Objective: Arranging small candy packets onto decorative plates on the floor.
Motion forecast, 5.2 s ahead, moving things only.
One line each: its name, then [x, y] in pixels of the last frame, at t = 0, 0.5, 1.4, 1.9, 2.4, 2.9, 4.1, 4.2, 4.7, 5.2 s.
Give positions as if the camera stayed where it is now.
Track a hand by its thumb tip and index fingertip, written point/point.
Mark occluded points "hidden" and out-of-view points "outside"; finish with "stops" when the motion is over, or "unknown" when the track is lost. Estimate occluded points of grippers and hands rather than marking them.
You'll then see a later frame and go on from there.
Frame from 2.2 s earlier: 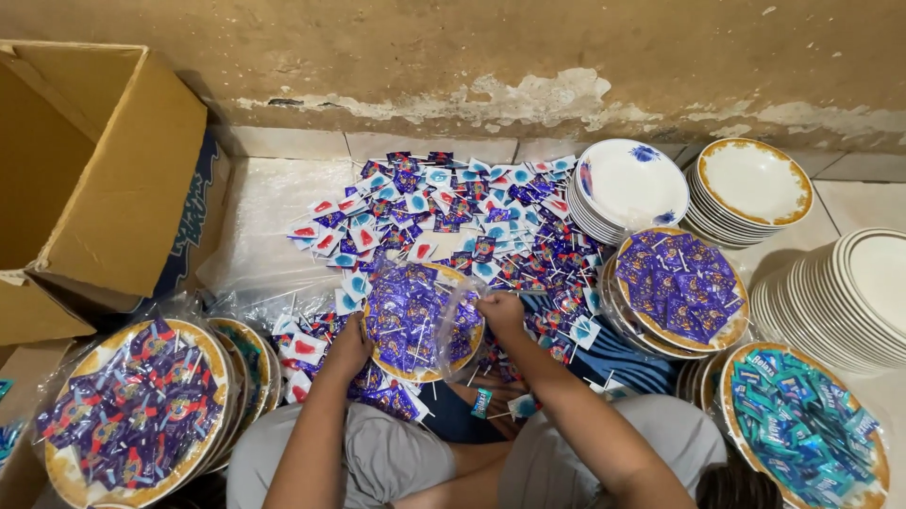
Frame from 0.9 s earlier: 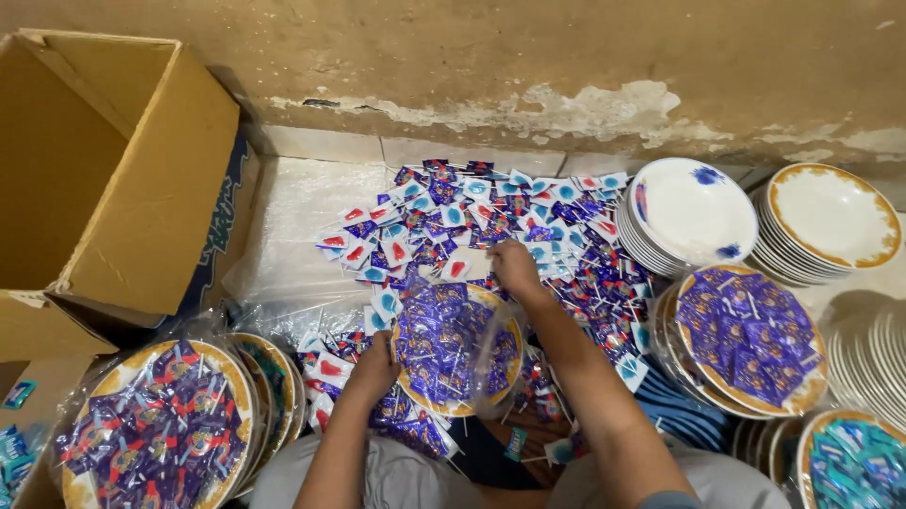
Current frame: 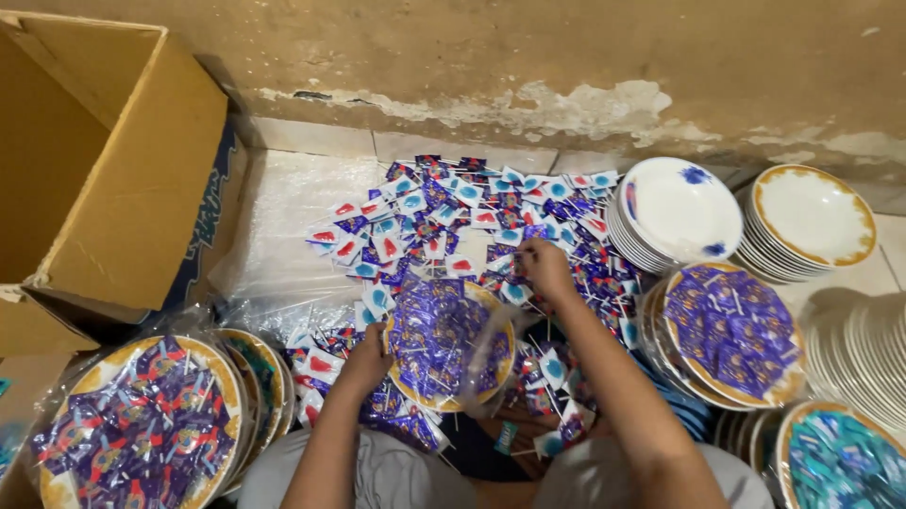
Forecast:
purple lollipop packet: [534, 236] [541, 333] hidden hidden hidden hidden hidden hidden hidden hidden
right hand: [524, 256]/[519, 250] [553, 343]/[548, 316] [494, 331]/[502, 317] [514, 285]/[505, 280] [475, 282]/[457, 279] [529, 265]/[529, 255] [526, 303]/[519, 296] [500, 290]/[491, 278] [387, 289]/[378, 269] [485, 264]/[493, 264]

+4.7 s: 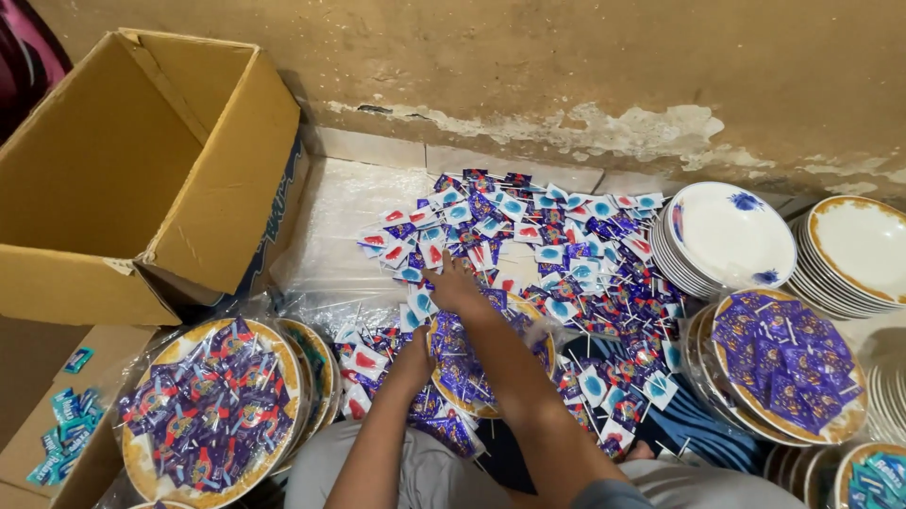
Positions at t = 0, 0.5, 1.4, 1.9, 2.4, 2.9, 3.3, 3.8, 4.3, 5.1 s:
purple lollipop packet: hidden [529, 270] [526, 360] hidden hidden hidden hidden hidden hidden hidden
purple lollipop packet: hidden hidden hidden hidden hidden hidden [471, 257] [561, 352] hidden hidden
left hand: [436, 362]/[430, 330] [436, 361]/[431, 330] [436, 358]/[431, 328] [436, 360]/[430, 330] [438, 361]/[432, 331] [438, 360]/[432, 328] [438, 362]/[432, 331] [440, 359]/[434, 329] [438, 357]/[433, 328] [432, 369]/[431, 353]
right hand: [431, 293]/[424, 274] [532, 274]/[539, 275] [545, 345]/[551, 349] [530, 346]/[526, 350] [457, 287]/[447, 275] [433, 278]/[429, 257] [486, 266]/[484, 253] [577, 351]/[579, 344] [517, 370]/[510, 371] [373, 349]/[359, 355]

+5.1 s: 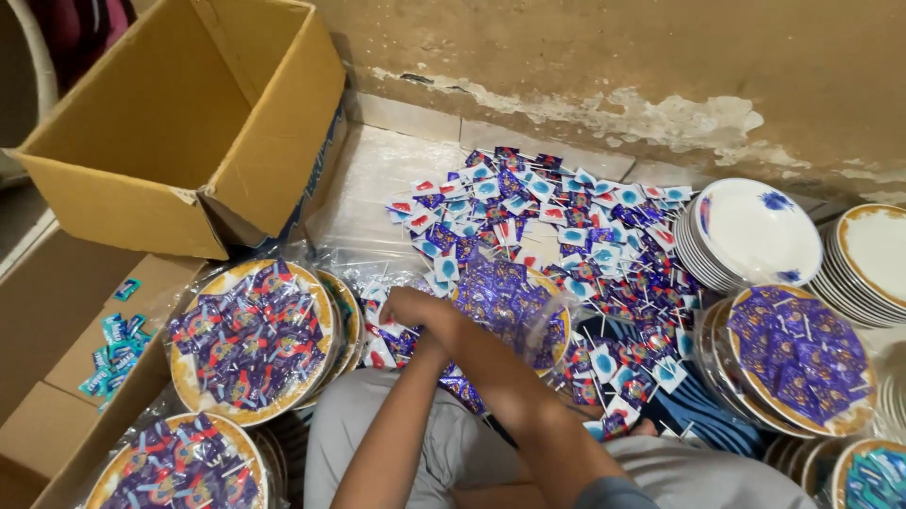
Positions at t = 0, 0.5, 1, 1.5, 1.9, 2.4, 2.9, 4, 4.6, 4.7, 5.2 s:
left hand: [451, 342]/[450, 327] [447, 358]/[454, 340] [457, 356]/[460, 338] [457, 356]/[454, 334] [460, 360]/[458, 335] [458, 354]/[460, 326] [451, 338]/[456, 317] [448, 329]/[444, 308] stops
right hand: [395, 318]/[382, 322] [463, 269]/[439, 267] [617, 348]/[616, 341] [546, 322]/[549, 319] [542, 262]/[538, 256] [436, 239]/[416, 219] [451, 235]/[445, 230] [545, 324]/[550, 324] [627, 285]/[631, 280] [641, 277]/[649, 265] [660, 275]/[667, 249]

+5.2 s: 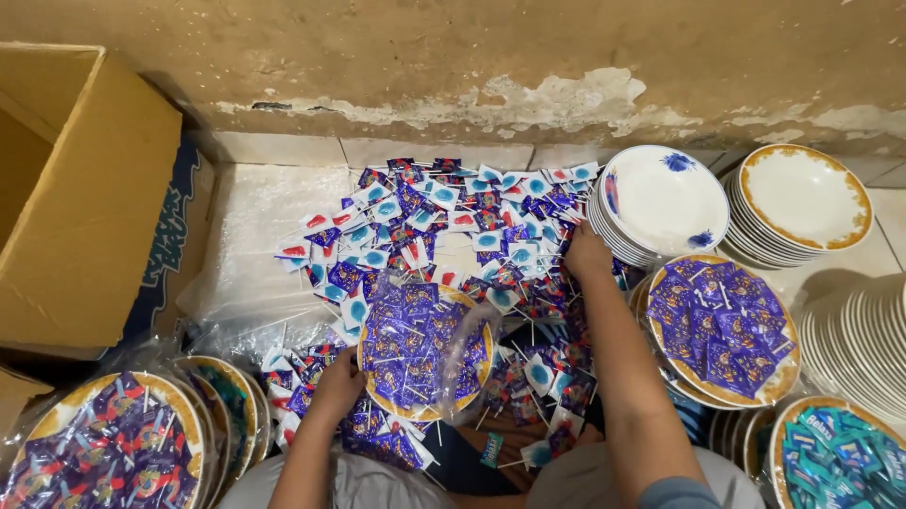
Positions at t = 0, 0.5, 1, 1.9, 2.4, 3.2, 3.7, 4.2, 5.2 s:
purple lollipop packet: hidden [542, 323] [474, 329] hidden hidden hidden hidden hidden hidden
right hand: [577, 254]/[580, 224] [564, 325]/[558, 319] [488, 328]/[487, 321] [537, 250]/[532, 244] [505, 235]/[513, 222] [543, 289]/[537, 287] [494, 330]/[495, 327] [461, 341]/[463, 341] [540, 272]/[549, 269]

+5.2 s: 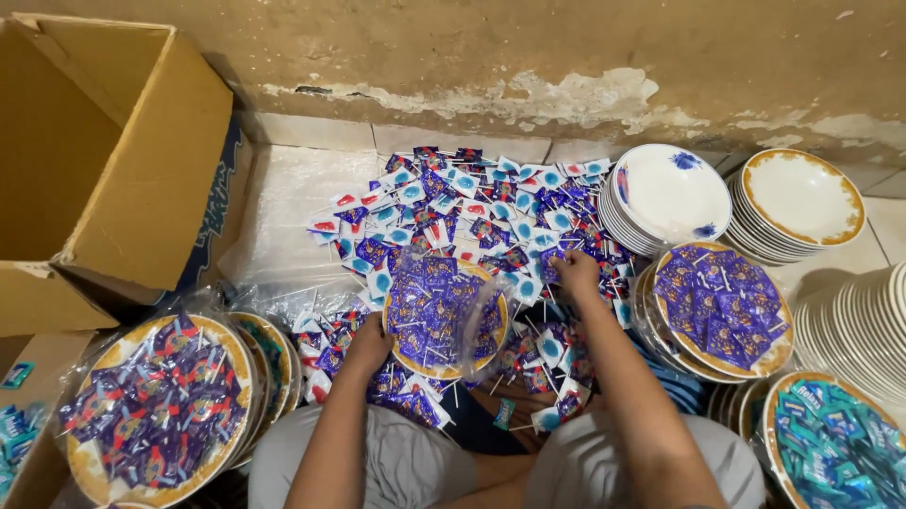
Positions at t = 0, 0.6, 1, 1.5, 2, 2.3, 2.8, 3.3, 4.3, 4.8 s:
purple lollipop packet: [551, 266] [491, 320] hidden hidden hidden hidden hidden hidden hidden hidden
right hand: [551, 261]/[559, 259] [495, 320]/[502, 318] [477, 329]/[485, 330] [593, 271]/[591, 271] [595, 242]/[590, 235] [578, 220]/[584, 195] [563, 240]/[555, 225] [568, 287]/[557, 280] [508, 327]/[493, 315] [516, 303]/[506, 306]

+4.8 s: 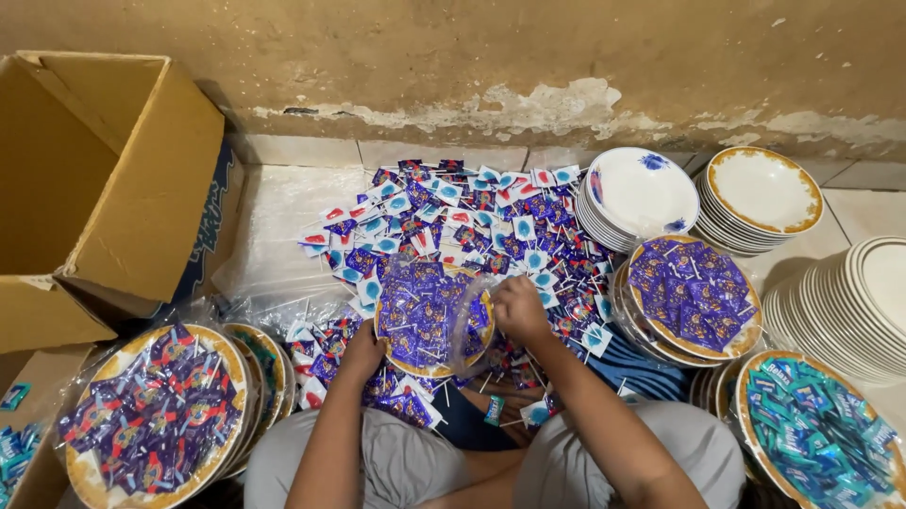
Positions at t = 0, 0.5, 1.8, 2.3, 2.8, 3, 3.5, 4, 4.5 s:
left hand: [386, 340]/[379, 322] [389, 342]/[378, 325] [391, 342]/[379, 323] [391, 342]/[379, 324] [389, 342]/[377, 323] [389, 341]/[377, 322] [419, 336]/[414, 319] [464, 348]/[455, 338] [459, 346]/[453, 336]
right hand: [501, 301]/[492, 305] [548, 240]/[545, 235] [470, 320]/[471, 312] [509, 292]/[504, 283] [564, 247]/[561, 238] [547, 259]/[558, 243] [557, 288]/[556, 271] [496, 317]/[492, 307] [461, 312]/[467, 303]

